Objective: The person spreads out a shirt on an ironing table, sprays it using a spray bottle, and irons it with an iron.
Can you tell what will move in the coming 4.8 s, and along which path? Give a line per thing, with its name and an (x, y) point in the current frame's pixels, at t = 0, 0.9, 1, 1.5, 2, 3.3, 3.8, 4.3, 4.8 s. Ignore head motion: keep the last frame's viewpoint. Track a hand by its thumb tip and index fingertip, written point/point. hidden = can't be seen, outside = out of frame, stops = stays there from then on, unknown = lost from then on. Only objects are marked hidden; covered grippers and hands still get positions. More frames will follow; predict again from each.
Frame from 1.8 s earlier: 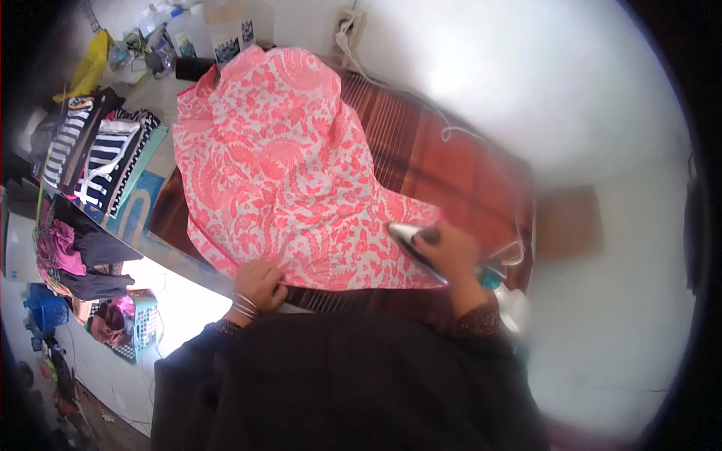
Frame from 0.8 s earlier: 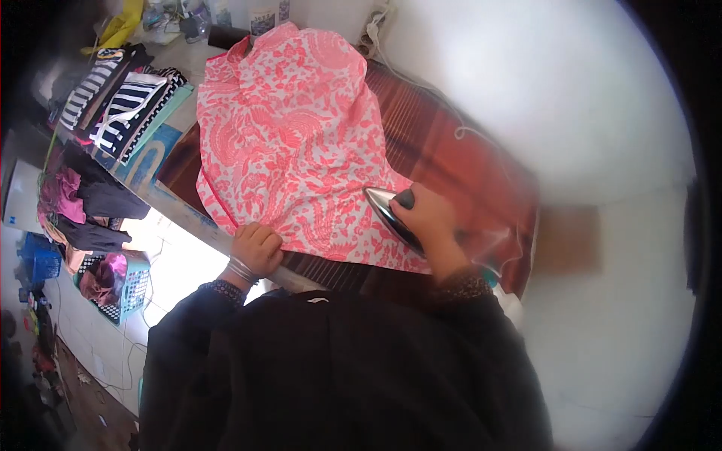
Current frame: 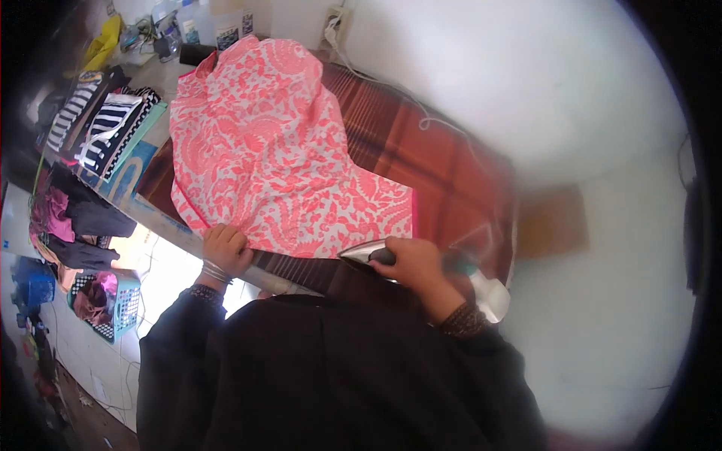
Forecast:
pink and white patterned shirt: (271, 160) (280, 156) (280, 156) (272, 146) (240, 172) (356, 124) (318, 165) stops
clothes iron: (372, 258) (504, 197) (520, 184) (506, 187) stops
left hand: (246, 247)/(241, 245) (342, 270)/(346, 236) (340, 264)/(346, 234) (313, 224)/(318, 211) unknown
right hand: (376, 259)/(393, 248) (518, 185)/(518, 177) (527, 183)/(525, 174) (511, 190)/(520, 183) (331, 192)/(355, 135) (545, 289)/(547, 276) (453, 254)/(454, 254) (426, 253)/(434, 247) (441, 266)/(453, 263)

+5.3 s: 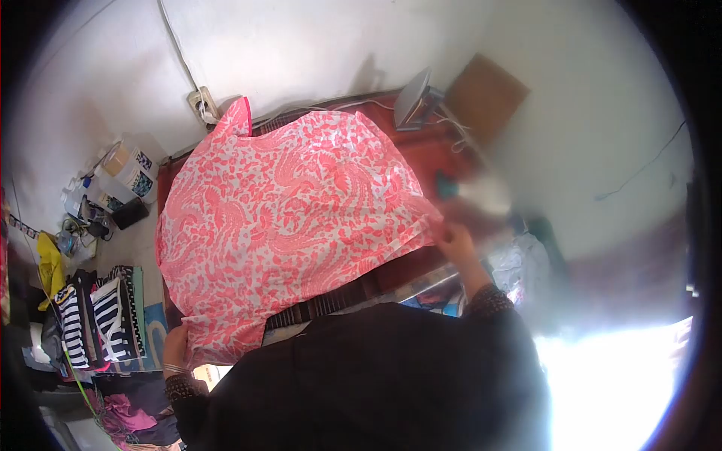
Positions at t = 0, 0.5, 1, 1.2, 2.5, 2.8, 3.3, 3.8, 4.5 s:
pink and white patterned shirt: (288, 216) (246, 164) (105, 172) (33, 292) (286, 217) (277, 223) (280, 220) stops
left hand: (185, 326)/(187, 327) (55, 242)/(65, 234) unknown
right hand: (438, 235)/(443, 223) (466, 98)/(462, 90) (628, 45)/(609, 25) unknown

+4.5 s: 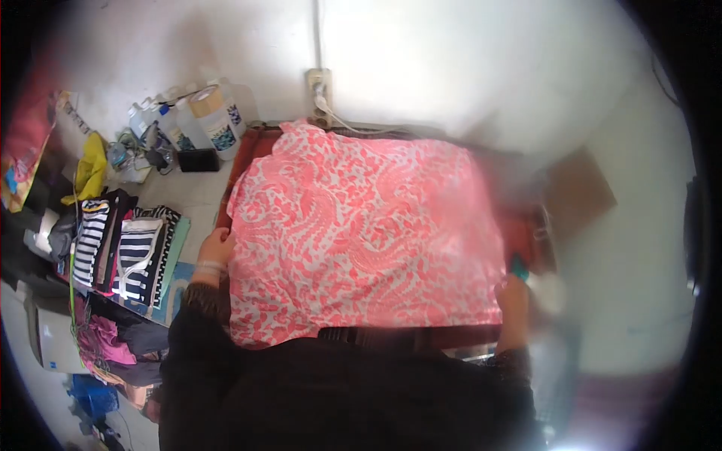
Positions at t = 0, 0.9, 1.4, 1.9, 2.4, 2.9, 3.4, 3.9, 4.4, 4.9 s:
pink and white patterned shirt: (361, 237) (357, 219) (366, 220) (360, 230) (376, 227) (378, 228) (380, 229) (381, 237) (379, 242) (383, 247)
left hand: (234, 235)/(227, 230) (252, 167)/(247, 170) (257, 155)/(251, 153) (290, 200)/(287, 181) (254, 188)/(239, 171) (242, 182)/(236, 184) (352, 253)/(348, 224) (342, 291)/(341, 259) (331, 334)/(337, 307) (310, 327)/(326, 312)
right hand: (499, 285)/(505, 282) (483, 215)/(492, 218) (494, 218)/(501, 222) (499, 218)/(506, 223) (502, 228)/(508, 233) (506, 227)/(513, 231) (429, 271)/(435, 252) (508, 307)/(512, 308) (521, 302)/(519, 302) (510, 311)/(515, 319)

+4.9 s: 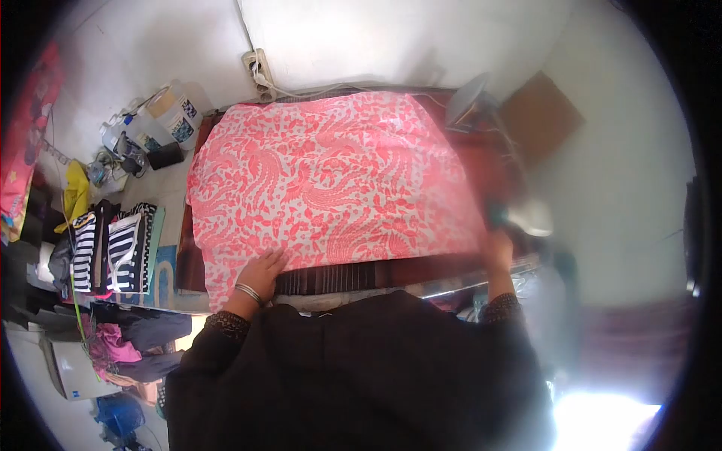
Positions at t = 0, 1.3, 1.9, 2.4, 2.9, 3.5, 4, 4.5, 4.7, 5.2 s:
left hand: (272, 274)/(285, 257) (332, 240)/(325, 214) (359, 254)/(358, 224) (365, 261)/(370, 250) (375, 258)/(379, 249) (398, 263)/(399, 253) (397, 261)/(407, 247) (396, 261)/(406, 251) stops
right hand: (480, 234)/(488, 242) (419, 225)/(423, 208) (412, 250)/(409, 234) (423, 244)/(422, 237) (474, 240)/(470, 237) (469, 219)/(477, 217) (462, 175)/(460, 174) (441, 162)/(440, 156) (450, 157)/(449, 151) (449, 148)/(452, 144)

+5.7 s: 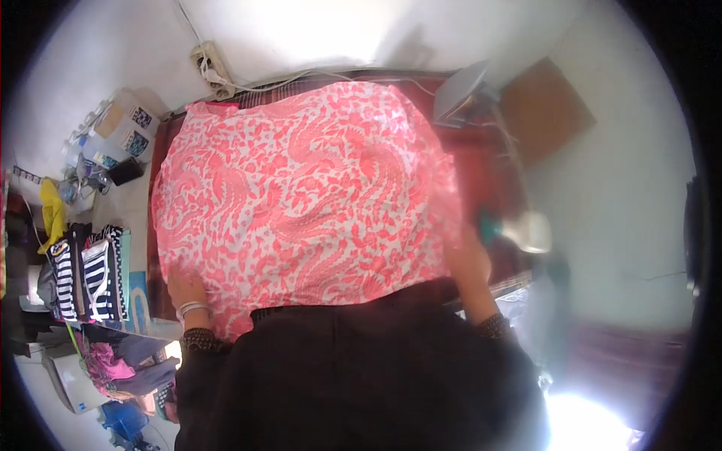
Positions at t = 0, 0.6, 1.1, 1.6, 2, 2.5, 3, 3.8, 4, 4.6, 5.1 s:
pink and white patterned shirt: (305, 203) (304, 196) (303, 194) (310, 197) (310, 197) (310, 197) (310, 197) (301, 203) (302, 211) (295, 205) (327, 192)
clothes iron: (463, 96) (463, 96) (463, 96) (463, 96) (463, 96) (464, 92) (467, 80) (463, 75) stops
left hand: (195, 270)/(176, 260) (184, 304)/(181, 307) (188, 323)/(190, 328) (213, 260)/(197, 241) (275, 233)/(259, 200) (326, 217)/(323, 184) (268, 139)/(269, 121) (319, 139)/(331, 120) (321, 157)/(323, 157) (346, 187)/(337, 182) (355, 79)/(354, 70)
right hand: (446, 239)/(465, 223) (470, 252)/(479, 251) (462, 238)/(469, 243) (410, 215)/(410, 202) (467, 177)/(473, 166) (479, 90)/(488, 86) (476, 94)/(484, 93) (361, 187)/(352, 174) (377, 190)/(374, 176) (400, 174)/(398, 159) (453, 142)/(451, 134)

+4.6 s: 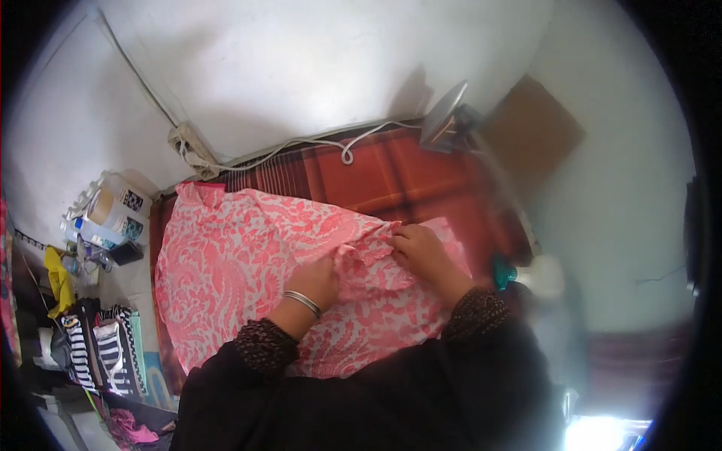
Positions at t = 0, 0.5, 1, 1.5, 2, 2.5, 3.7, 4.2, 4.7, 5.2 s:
pink and white patterned shirt: (296, 280) (324, 272) (339, 258) (338, 259) (327, 255) (335, 252) (302, 252) (301, 250) (301, 250) (294, 249)
left hand: (340, 276)/(331, 269) (328, 180)/(326, 166) (391, 143)/(399, 123) (394, 138)/(399, 123) (382, 151)/(398, 124) (397, 137)/(397, 121) (259, 174)/(254, 174) (294, 234)/(295, 212) (210, 233)/(205, 218) (164, 219)/(160, 218)
right hand: (394, 252)/(390, 238) (445, 213)/(442, 204) (445, 213)/(445, 205) (432, 206)/(436, 195) (405, 202)/(413, 196) (423, 181)/(436, 182) (383, 141)/(385, 138) (367, 206)/(363, 188) (438, 181)/(449, 170) (428, 175)/(440, 175)

